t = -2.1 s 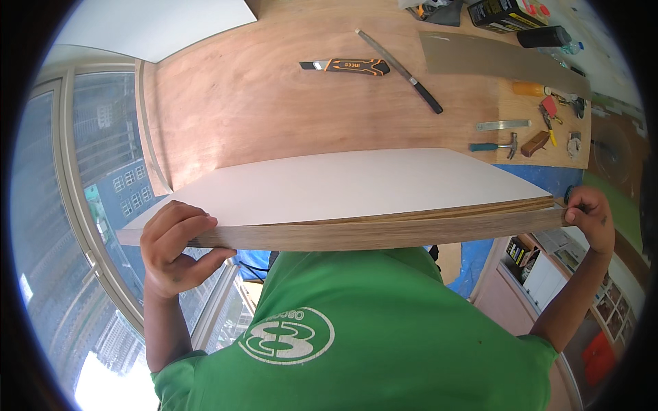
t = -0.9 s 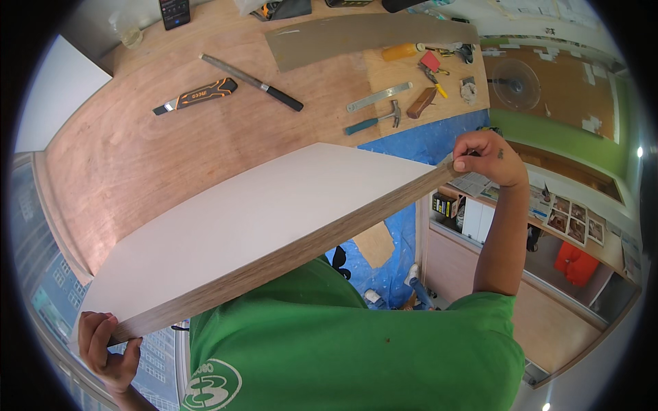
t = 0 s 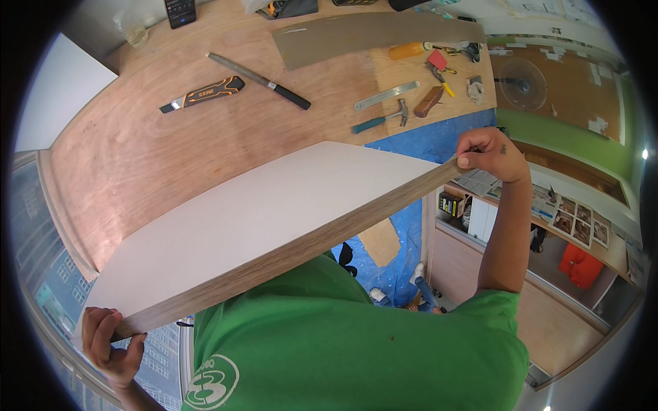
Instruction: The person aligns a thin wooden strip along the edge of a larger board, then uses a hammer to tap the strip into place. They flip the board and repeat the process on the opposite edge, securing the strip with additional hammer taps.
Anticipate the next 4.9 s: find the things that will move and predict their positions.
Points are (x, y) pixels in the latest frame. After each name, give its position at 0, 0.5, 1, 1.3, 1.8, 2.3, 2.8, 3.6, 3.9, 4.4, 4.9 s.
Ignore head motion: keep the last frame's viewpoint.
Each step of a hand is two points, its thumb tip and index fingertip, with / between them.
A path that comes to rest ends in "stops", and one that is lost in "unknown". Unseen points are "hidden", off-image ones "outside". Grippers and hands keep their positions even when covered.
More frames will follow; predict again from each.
white laminated plywood board: (271, 213) (259, 216) (241, 216) (240, 222) (214, 231) (127, 271) (139, 262) (244, 240) (277, 233) (356, 183) (369, 156)
thin wood-grain edging strip: (302, 249) (284, 255) (250, 255) (236, 262) (245, 251) (187, 250) (146, 268) (237, 232) (280, 206) (362, 167) (369, 153)
claw hammer with teal handle: (385, 119) (385, 119) (385, 119) (385, 119) (385, 119) (385, 119) (385, 119) (385, 119) (385, 119) (385, 119) (402, 111)
left hand: (140, 335)/(115, 317) (191, 318)/(163, 293) (376, 224)/(365, 201) (379, 216)/(370, 196) (370, 219)/(384, 173) (215, 299)/(201, 258) (128, 336)/(95, 303) (171, 294)/(150, 264) (165, 282)/(152, 246) (258, 263)/(254, 203) (280, 238)/(285, 188)
right hand: (458, 164)/(462, 162) (460, 159)/(464, 158) (456, 157)/(460, 157) (450, 159)/(450, 152) (378, 212)/(397, 150) (393, 188)/(409, 133) (400, 180)/(414, 129) (387, 186)/(399, 140) (387, 187)/(419, 163) (366, 138)/(362, 140) (367, 115)/(363, 119)

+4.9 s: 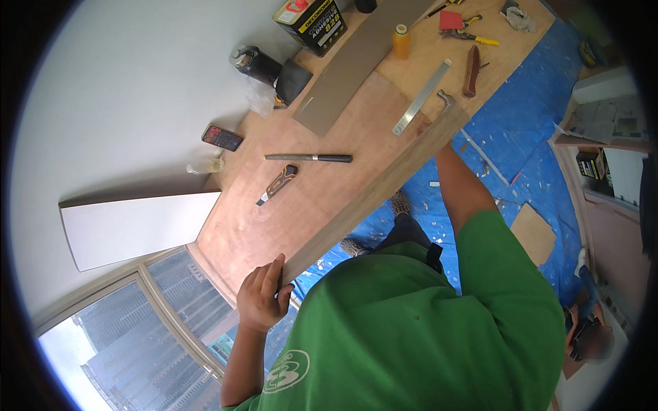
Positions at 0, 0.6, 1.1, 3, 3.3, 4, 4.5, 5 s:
white laminated plywood board: (372, 197) (334, 244) (285, 283) (265, 288) (266, 281) (267, 281) (271, 281) (271, 286)
thin wood-grain edging strip: (370, 195) (328, 229) (278, 270) (268, 296) (272, 292) (277, 295) (285, 299) (287, 302)
claw hammer with teal handle: (444, 106) (489, 210) (356, 211) (197, 340) (217, 317) (308, 268) (323, 268) (371, 223)
left hand: (294, 284)/(279, 256) (275, 305)/(265, 270) (257, 306)/(254, 284) (247, 319)/(240, 306) (248, 319)/(246, 301) (250, 322)/(248, 303) (253, 327)/(252, 307) (255, 329)/(254, 311)
right hand: (427, 125)/(428, 130) (496, 175)/(481, 176) (408, 172)/(416, 188) (257, 322)/(275, 329) (290, 297)/(314, 303) (384, 233)/(398, 254) (395, 247)/(418, 266) (436, 193)/(452, 227)

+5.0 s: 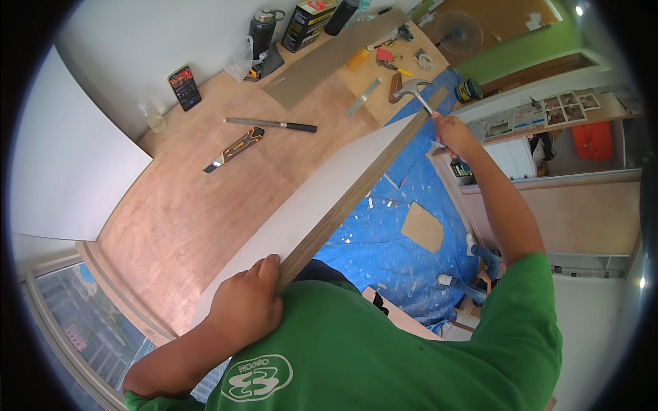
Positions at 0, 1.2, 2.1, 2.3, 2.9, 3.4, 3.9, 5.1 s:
white laminated plywood board: (317, 195) (299, 218) (298, 214) (309, 201) (334, 204) (308, 222) (275, 234) (218, 296)
thin wood-grain edging strip: (344, 206) (335, 224) (321, 224) (323, 215) (326, 186) (301, 192) (254, 214) (230, 301)
claw hammer with teal handle: (427, 108) (363, 187) (333, 197) (397, 146) (382, 131) (370, 119) (384, 122) (186, 354)
left hand: (271, 297)/(271, 260) (276, 299)/(274, 263) (266, 292)/(268, 255) (261, 289)/(264, 253) (250, 280)/(255, 245) (243, 298)/(232, 255) (182, 356)/(164, 341) (212, 335)/(203, 318)
right hand: (433, 112)/(439, 136) (375, 206)/(377, 225) (353, 220)/(353, 235) (400, 164)/(398, 185) (389, 143)/(385, 164) (374, 140)/(365, 145) (389, 127)/(388, 151) (197, 370)/(227, 372)

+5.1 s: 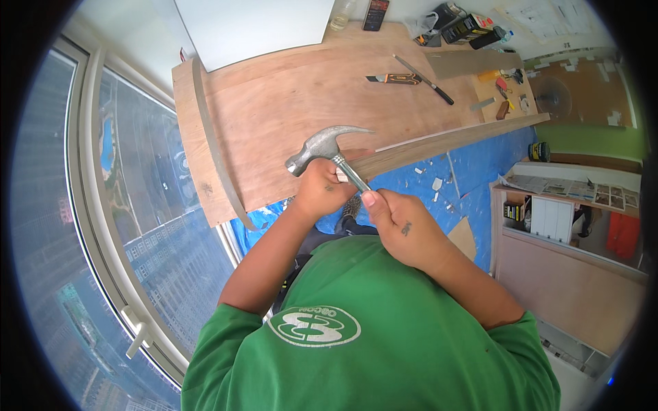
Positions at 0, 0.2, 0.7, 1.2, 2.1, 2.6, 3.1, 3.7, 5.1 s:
white laminated plywood board: (422, 139) (424, 139) (350, 172) (423, 137) (416, 146) (426, 143) (411, 153) (421, 136) (417, 138)
thin wood-grain edging strip: (432, 147) (430, 147) (459, 133) (435, 150) (438, 167) (442, 165) (437, 174) (430, 151) (432, 154)
claw hammer with teal handle: (352, 175) (330, 195) (406, 171) (364, 178) (528, 140) (537, 133) (476, 158) (346, 190) (495, 147)
left hand: (367, 182)/(368, 161) (369, 178)/(370, 156) (370, 179)/(372, 158) (362, 181)/(371, 155) (368, 197)/(371, 167) (370, 200)/(368, 170) (363, 201)/(373, 173) (369, 179)/(368, 157) (356, 187)/(363, 157)
right hand: (366, 194)/(378, 220) (351, 207)/(369, 227) (409, 196)/(411, 210) (377, 201)/(389, 212) (526, 139)/(526, 156) (535, 130)/(534, 145) (477, 173)/(474, 198) (359, 209)/(375, 223) (495, 155)/(485, 179)

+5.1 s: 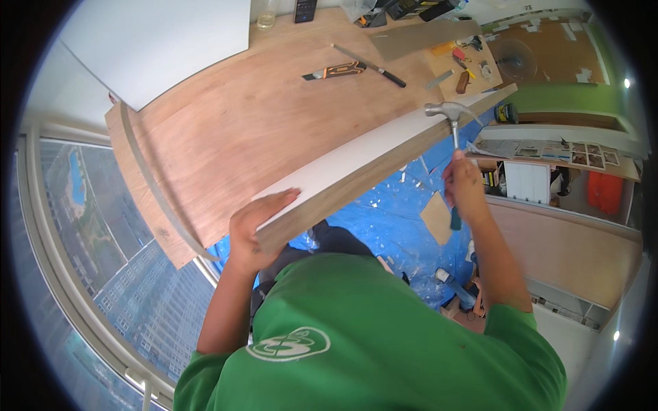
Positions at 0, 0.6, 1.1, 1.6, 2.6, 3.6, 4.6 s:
white laminated plywood board: (355, 156) (359, 156) (372, 152) (374, 154) (433, 154) (458, 113) (406, 89)
thin wood-grain edging strip: (375, 173) (386, 158) (400, 153) (401, 152) (430, 141) (457, 98) (408, 47)
claw hammer with teal handle: (455, 141) (362, 256) (337, 251) (394, 222) (509, 127) (523, 110) (437, 106)
left hand: (294, 226)/(294, 193) (301, 212)/(301, 189) (304, 212)/(301, 195) (301, 216)/(294, 191) (328, 202)/(353, 156) (438, 126)/(437, 110) (404, 90)/(395, 70)
right hand: (456, 150)/(447, 177) (373, 277)/(383, 272) (359, 265)/(381, 263) (408, 242)/(420, 252) (506, 137)/(499, 151) (519, 121)/(512, 129) (413, 108)/(415, 92)

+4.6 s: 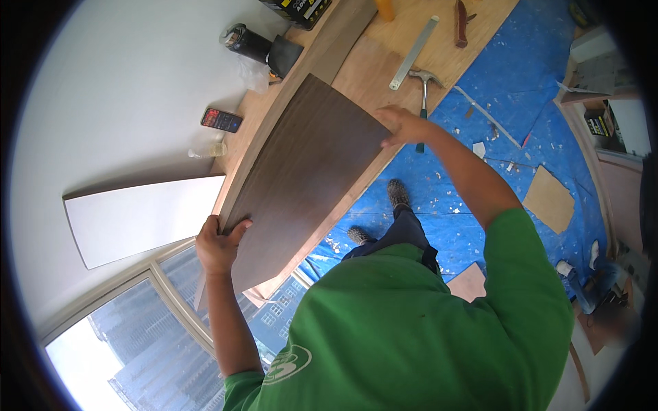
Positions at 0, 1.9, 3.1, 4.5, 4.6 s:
white laminated plywood board: (303, 170) (233, 271) (236, 289) (311, 183) (312, 184)
thin wood-grain edging strip: (272, 121) (207, 317) (228, 319) hidden hidden
claw hammer with teal handle: (424, 103) hidden hidden (419, 117) (419, 116)
left hand: (251, 224)/(220, 233) (263, 261)/(279, 236) (262, 297)/(249, 293) (276, 218)/(263, 210) (276, 218)/(263, 210)
right hand: (383, 134)/(377, 109) (218, 300)/(207, 291) (244, 274)/(227, 261) (410, 146)/(416, 150) (411, 145)/(417, 150)

